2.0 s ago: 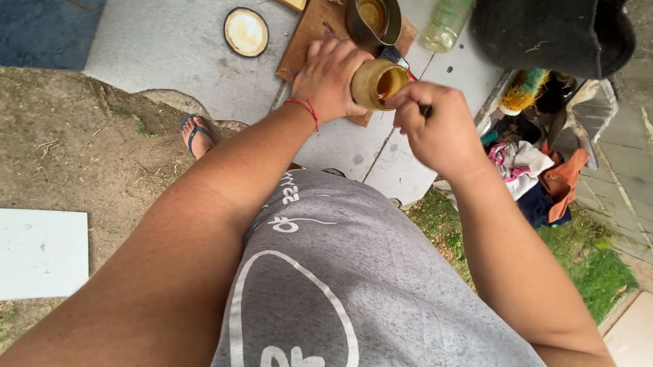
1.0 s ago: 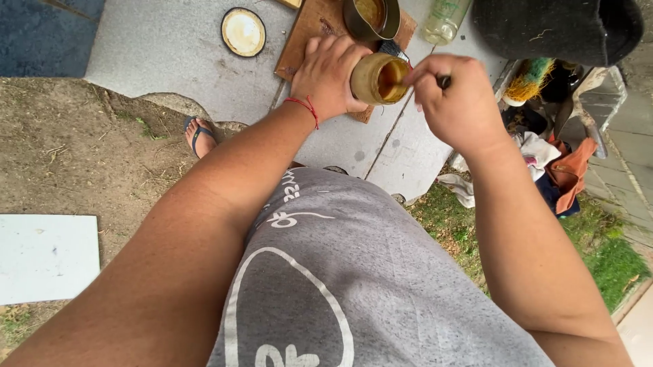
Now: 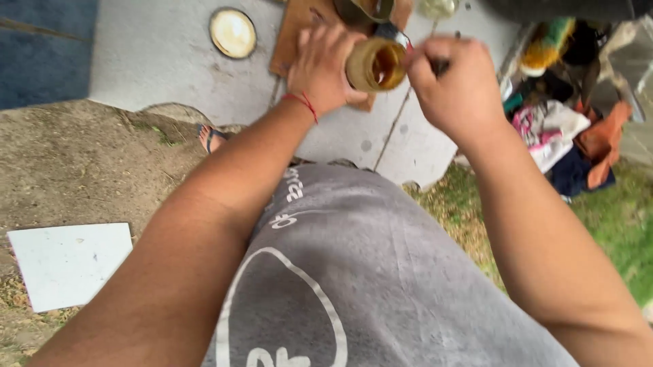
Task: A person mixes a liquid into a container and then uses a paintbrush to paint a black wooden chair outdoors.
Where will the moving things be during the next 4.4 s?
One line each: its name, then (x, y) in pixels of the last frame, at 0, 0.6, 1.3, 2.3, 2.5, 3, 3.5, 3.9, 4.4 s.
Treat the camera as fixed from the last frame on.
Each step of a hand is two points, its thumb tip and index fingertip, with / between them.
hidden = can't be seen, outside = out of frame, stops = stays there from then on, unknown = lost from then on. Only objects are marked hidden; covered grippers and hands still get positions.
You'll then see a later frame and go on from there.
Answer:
long dark metal rod: (406, 69) (402, 65) (409, 59) (408, 65) (407, 68) (401, 72) (387, 60) (388, 52) (394, 52)
right hand: (412, 57)/(394, 67) (412, 60)/(391, 70) (412, 59)/(401, 79) (414, 55)/(397, 66) (419, 60)/(400, 75) (421, 64)/(402, 72) (415, 53)/(404, 73) (410, 56)/(397, 64) (407, 60)/(408, 68)

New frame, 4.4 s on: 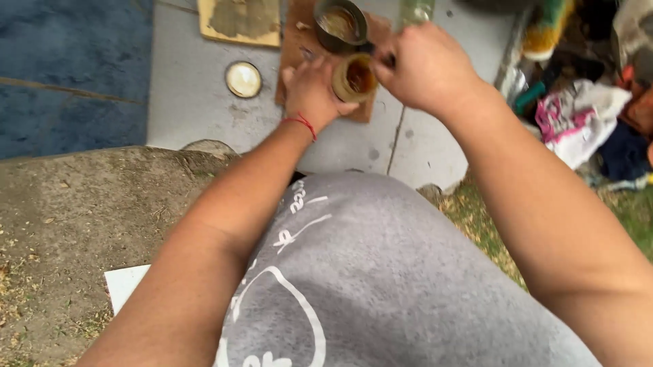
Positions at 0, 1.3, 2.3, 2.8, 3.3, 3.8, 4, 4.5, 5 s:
long dark metal rod: (372, 68) (367, 83) (378, 73) (375, 86) (386, 78) (388, 72) (388, 72) (369, 75) (378, 75)
right hand: (366, 68)/(371, 75) (371, 75)/(365, 86) (369, 73)/(368, 82) (371, 72)/(367, 83) (374, 84)/(380, 60) (373, 162)/(380, 168) (408, 123)/(413, 127) (350, 81)/(352, 99) (369, 71)/(357, 86)

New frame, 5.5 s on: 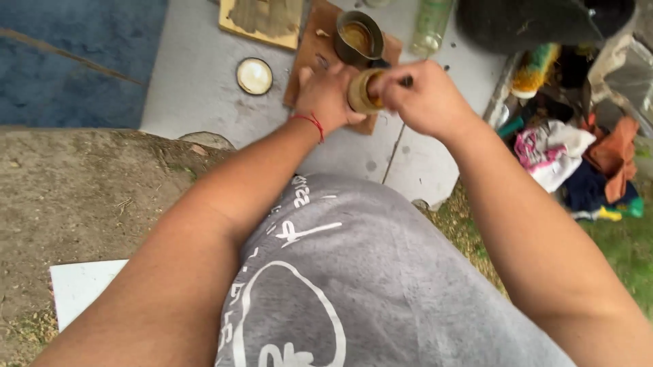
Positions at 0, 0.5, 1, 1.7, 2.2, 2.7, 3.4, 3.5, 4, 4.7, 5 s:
open yellowish glass jar: (365, 91) (365, 84) (366, 88) (387, 104) stops
long dark metal rod: (390, 89) (389, 89) (421, 86) (413, 59) (378, 51) (356, 59) (360, 47) (361, 45) (365, 50) (374, 50) (374, 50)
red-handled paintbrush: (384, 64) (384, 64) (384, 64) (384, 64) (384, 64) (437, 84) (559, 137) (532, 132) (497, 122) (493, 130) (491, 130)
left hand: (362, 117)/(356, 80) (361, 115)/(354, 78) (367, 127)/(345, 60) (419, 84)/(425, 81) (415, 70)/(417, 61) (392, 71)/(395, 57) (397, 67)/(402, 57) (401, 68)/(405, 57) (404, 72)/(396, 84) (417, 71)/(420, 68) (416, 68)/(417, 69)
right hand: (392, 87)/(372, 92) (390, 89)/(374, 101) (442, 79)/(425, 94) (436, 63)/(434, 71) (421, 83)/(426, 66) (407, 88)/(410, 85) (449, 91)/(452, 75) (437, 89)/(440, 72) (423, 86)/(425, 73) (423, 94)/(424, 84) (423, 95)/(425, 85)

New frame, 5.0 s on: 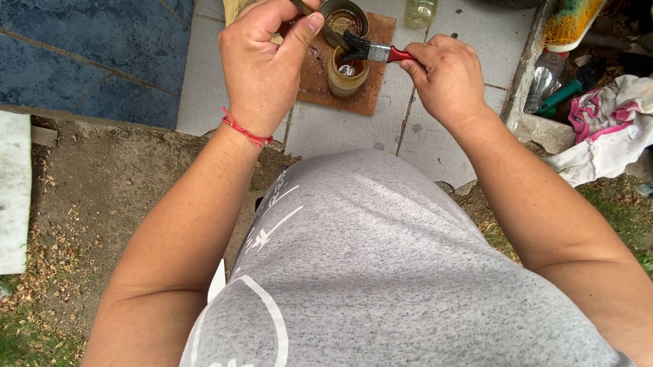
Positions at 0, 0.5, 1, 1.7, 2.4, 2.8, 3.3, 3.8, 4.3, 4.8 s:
long dark metal rod: (315, 19) (293, 15) outside (273, 29) (240, 25) (253, 35) (282, 52) (293, 39) (306, 43) (322, 44)
red-handled paintbrush: (385, 53) (389, 58) (377, 66) (383, 52) (385, 60) (387, 44) (379, 60) (400, 29) (414, 7) (401, 4)
left hand: (317, 15)/(317, 15) (301, 5)/(299, 8) outside (244, 32)/(246, 29) (213, 35)/(205, 20) (227, 57)/(222, 44) (268, 84)/(272, 85) (278, 72)/(282, 72) (290, 63)/(294, 69) (306, 76)/(311, 82)
right hand: (403, 62)/(405, 53) (406, 67)/(408, 60) (391, 77)/(388, 74) (391, 74)/(385, 74) (409, 81)/(411, 66) (423, 60)/(423, 46) (414, 74)/(407, 66) (426, 64)/(423, 49) (440, 34)/(445, 17) (443, 8)/outside

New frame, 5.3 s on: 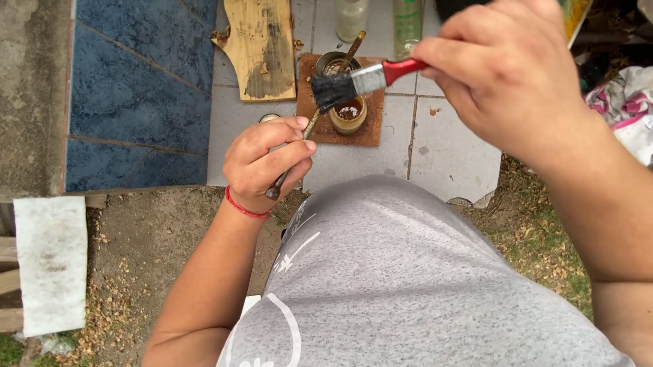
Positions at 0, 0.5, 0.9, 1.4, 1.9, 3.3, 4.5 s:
long dark metal rod: (317, 112) (278, 70) (281, 61) (286, 53) (286, 54) (283, 57) (227, 62)
red-handled paintbrush: (377, 75) (389, 76) (404, 24) (355, 82) (425, 17) (395, 30) (449, 12)
left hand: (307, 146)/(310, 149) (248, 107)/(241, 109) (244, 105)/(235, 98) (244, 96)/(241, 83) (244, 94)/(239, 85) (236, 95)/(233, 90) (212, 78)/(207, 75)
right hand: (422, 55)/(422, 50) (422, 81)/(412, 70) (429, 49)/(423, 34) (384, 97)/(380, 82) (439, 49)/(438, 27) (419, 50)/(410, 34) (476, 28)/(472, 12)

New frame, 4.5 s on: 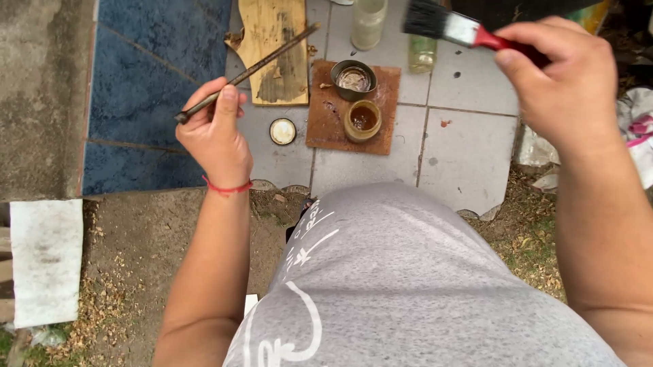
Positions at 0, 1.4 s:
long dark metal rod: (248, 72) (286, 59)
red-handled paintbrush: (471, 34) (519, 119)
left hand: (231, 87)/(226, 84) (388, 138)/(347, 113)
right hand: (497, 51)/(494, 35) (547, 151)/(522, 150)

